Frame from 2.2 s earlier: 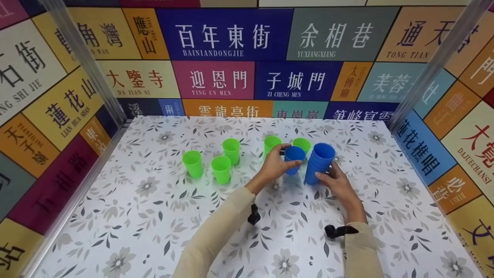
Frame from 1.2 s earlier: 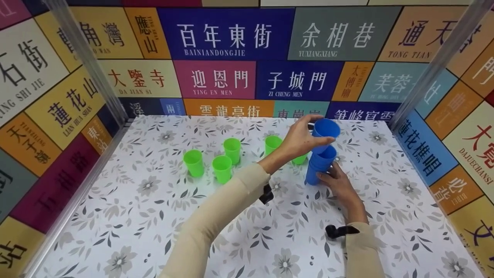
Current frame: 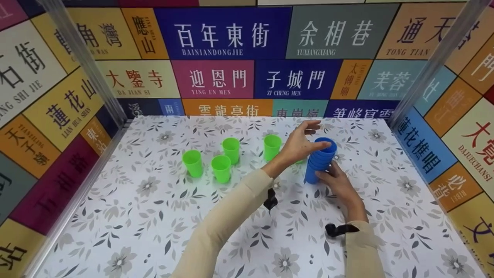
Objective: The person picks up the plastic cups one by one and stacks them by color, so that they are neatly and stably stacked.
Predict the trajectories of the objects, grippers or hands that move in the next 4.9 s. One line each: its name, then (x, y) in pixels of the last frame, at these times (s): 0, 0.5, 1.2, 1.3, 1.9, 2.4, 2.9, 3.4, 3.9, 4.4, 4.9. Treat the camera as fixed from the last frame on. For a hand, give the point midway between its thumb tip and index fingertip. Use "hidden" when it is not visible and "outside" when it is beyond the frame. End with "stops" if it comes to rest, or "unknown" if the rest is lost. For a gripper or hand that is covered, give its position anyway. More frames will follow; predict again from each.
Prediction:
left hand: (329, 128) (306, 124) (248, 125) (239, 126) (195, 136) (189, 151) (197, 153) stops
right hand: (326, 159) (326, 160) (325, 160) (326, 160) (326, 160) (325, 160) (326, 160) (326, 160) (327, 159) (329, 158) (342, 150)

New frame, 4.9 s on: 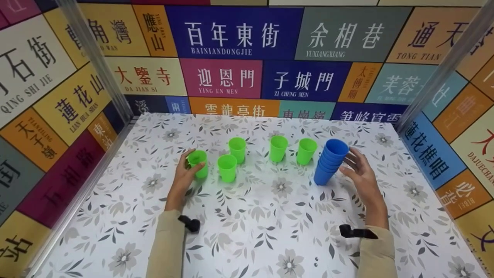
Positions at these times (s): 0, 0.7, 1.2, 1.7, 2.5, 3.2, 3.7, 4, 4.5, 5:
green plastic cup: (306, 151) (306, 151) (306, 151) (306, 151) (306, 151) (306, 151) (308, 148) (307, 148) (303, 143) (297, 136)
right hand: (350, 153) (351, 137) (325, 132) (308, 136) (306, 141) (313, 138) (314, 139) (312, 140) (308, 135) (301, 128)

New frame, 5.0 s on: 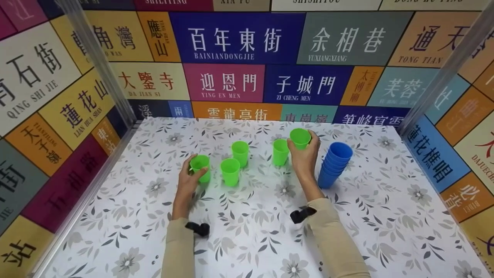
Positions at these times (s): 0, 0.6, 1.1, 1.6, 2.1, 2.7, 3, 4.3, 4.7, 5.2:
green plastic cup: (300, 140) (278, 133) (248, 135) (220, 142) (208, 149) (200, 155) (200, 162) stops
right hand: (304, 131) (281, 124) (250, 125) (221, 131) (211, 139) (203, 144) (202, 149) (256, 141) (272, 137) (284, 139)

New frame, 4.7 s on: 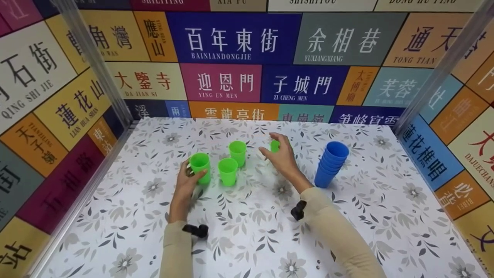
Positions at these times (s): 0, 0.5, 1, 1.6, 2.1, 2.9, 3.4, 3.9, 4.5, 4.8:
green plastic cup: (276, 148) (276, 148) (277, 152) (277, 151) (274, 143) (253, 139) (231, 141) (208, 146) (194, 150) (193, 153)
right hand: (270, 137) (281, 138) (284, 142) (283, 141) (279, 133) (257, 128) (235, 131) (212, 136) (198, 140) (198, 142)

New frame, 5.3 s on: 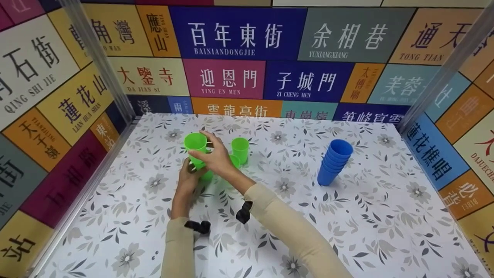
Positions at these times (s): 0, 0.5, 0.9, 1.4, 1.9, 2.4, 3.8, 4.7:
green plastic cup: (240, 150) (240, 150) (240, 150) (240, 150) (240, 150) (240, 150) (239, 147) (228, 135)
right hand: (201, 137) (202, 134) (207, 138) (227, 129) (253, 127) (253, 136) (244, 137) (233, 125)

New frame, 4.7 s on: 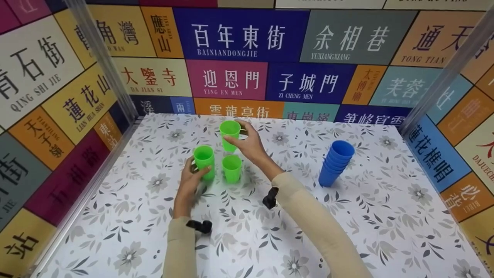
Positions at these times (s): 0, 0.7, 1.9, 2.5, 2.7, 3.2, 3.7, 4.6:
green plastic cup: (230, 135) (212, 133) (203, 152) stops
right hand: (235, 125) (218, 122) (218, 135) (232, 144) (235, 148) (236, 156) (237, 158) (237, 151)

